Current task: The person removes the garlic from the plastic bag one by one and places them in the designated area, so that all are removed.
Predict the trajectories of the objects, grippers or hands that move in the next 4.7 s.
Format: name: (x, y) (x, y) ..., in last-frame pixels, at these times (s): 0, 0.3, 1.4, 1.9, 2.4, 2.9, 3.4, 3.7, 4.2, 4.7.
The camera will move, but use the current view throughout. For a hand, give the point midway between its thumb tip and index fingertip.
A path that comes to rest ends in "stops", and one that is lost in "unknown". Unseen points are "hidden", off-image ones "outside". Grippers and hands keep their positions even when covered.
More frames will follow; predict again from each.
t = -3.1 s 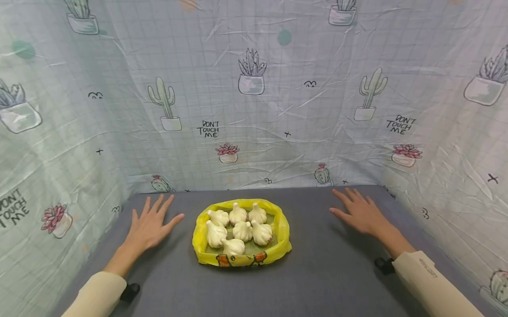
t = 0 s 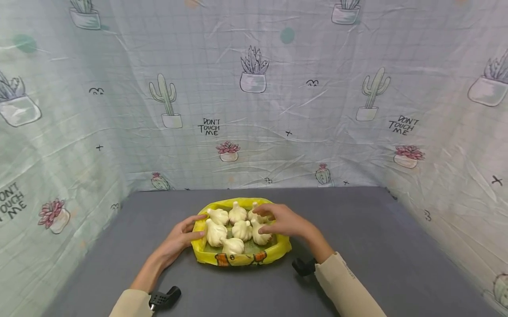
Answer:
white garlic bulb: (261, 233) (261, 233) (260, 234) (264, 226) (272, 216) (284, 207) (293, 203) (296, 201) (300, 201) (304, 201)
right hand: (253, 223) (252, 226) (261, 238) (259, 231) (266, 218) (278, 210) (288, 203) (292, 201) (295, 202) (300, 200)

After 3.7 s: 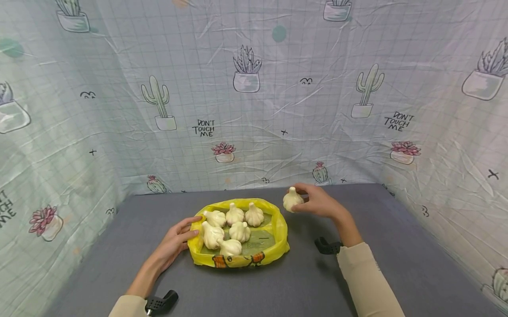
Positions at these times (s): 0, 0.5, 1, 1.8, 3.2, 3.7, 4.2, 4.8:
right hand: (288, 201) (292, 201) (296, 199) (298, 203) (299, 201) (300, 200) (299, 198) (290, 191)

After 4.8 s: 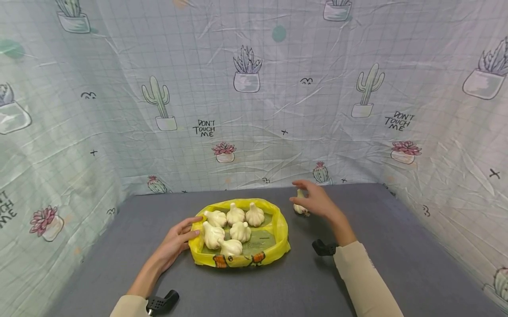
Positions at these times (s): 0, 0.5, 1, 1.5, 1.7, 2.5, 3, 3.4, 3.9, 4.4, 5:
right hand: (290, 191) (279, 191) (275, 192) unknown

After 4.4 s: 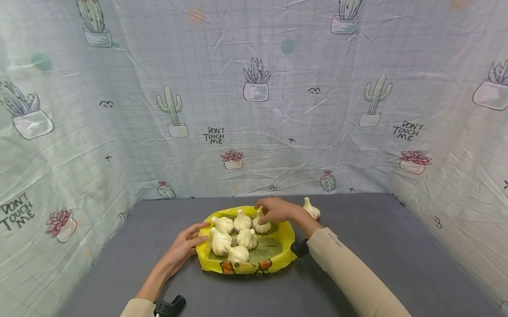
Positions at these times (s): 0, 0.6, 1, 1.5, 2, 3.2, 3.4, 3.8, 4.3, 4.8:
white garlic bulb: (262, 224) (260, 226) (260, 227) (260, 227) (260, 226) (261, 222) (262, 221) (263, 219) (264, 216) (269, 215)
right hand: (254, 216) (256, 222) (257, 227) (255, 229) (254, 229) (255, 224) (256, 223) (258, 221) (259, 218) (263, 219)

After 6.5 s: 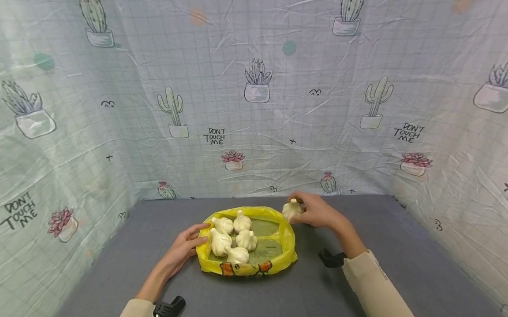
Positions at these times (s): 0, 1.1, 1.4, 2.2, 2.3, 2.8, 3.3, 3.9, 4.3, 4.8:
white garlic bulb: (292, 211) (303, 210) (307, 210) (318, 207) (320, 206) (325, 206) (329, 207) (331, 208) stops
right hand: (288, 214) (299, 212) (303, 211) (314, 207) (315, 206) (320, 205) (324, 205) (328, 205) (329, 206) (330, 210)

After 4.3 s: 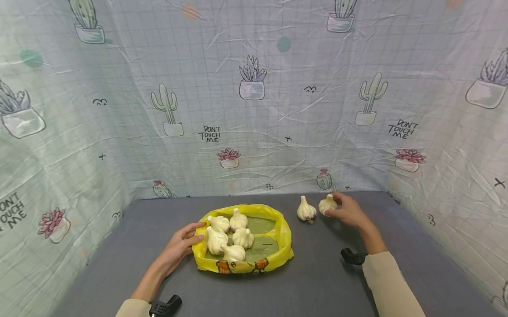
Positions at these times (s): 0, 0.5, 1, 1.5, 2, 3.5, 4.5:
right hand: (325, 203) (326, 207) (327, 208) (327, 208) (327, 210) (327, 203) (318, 193)

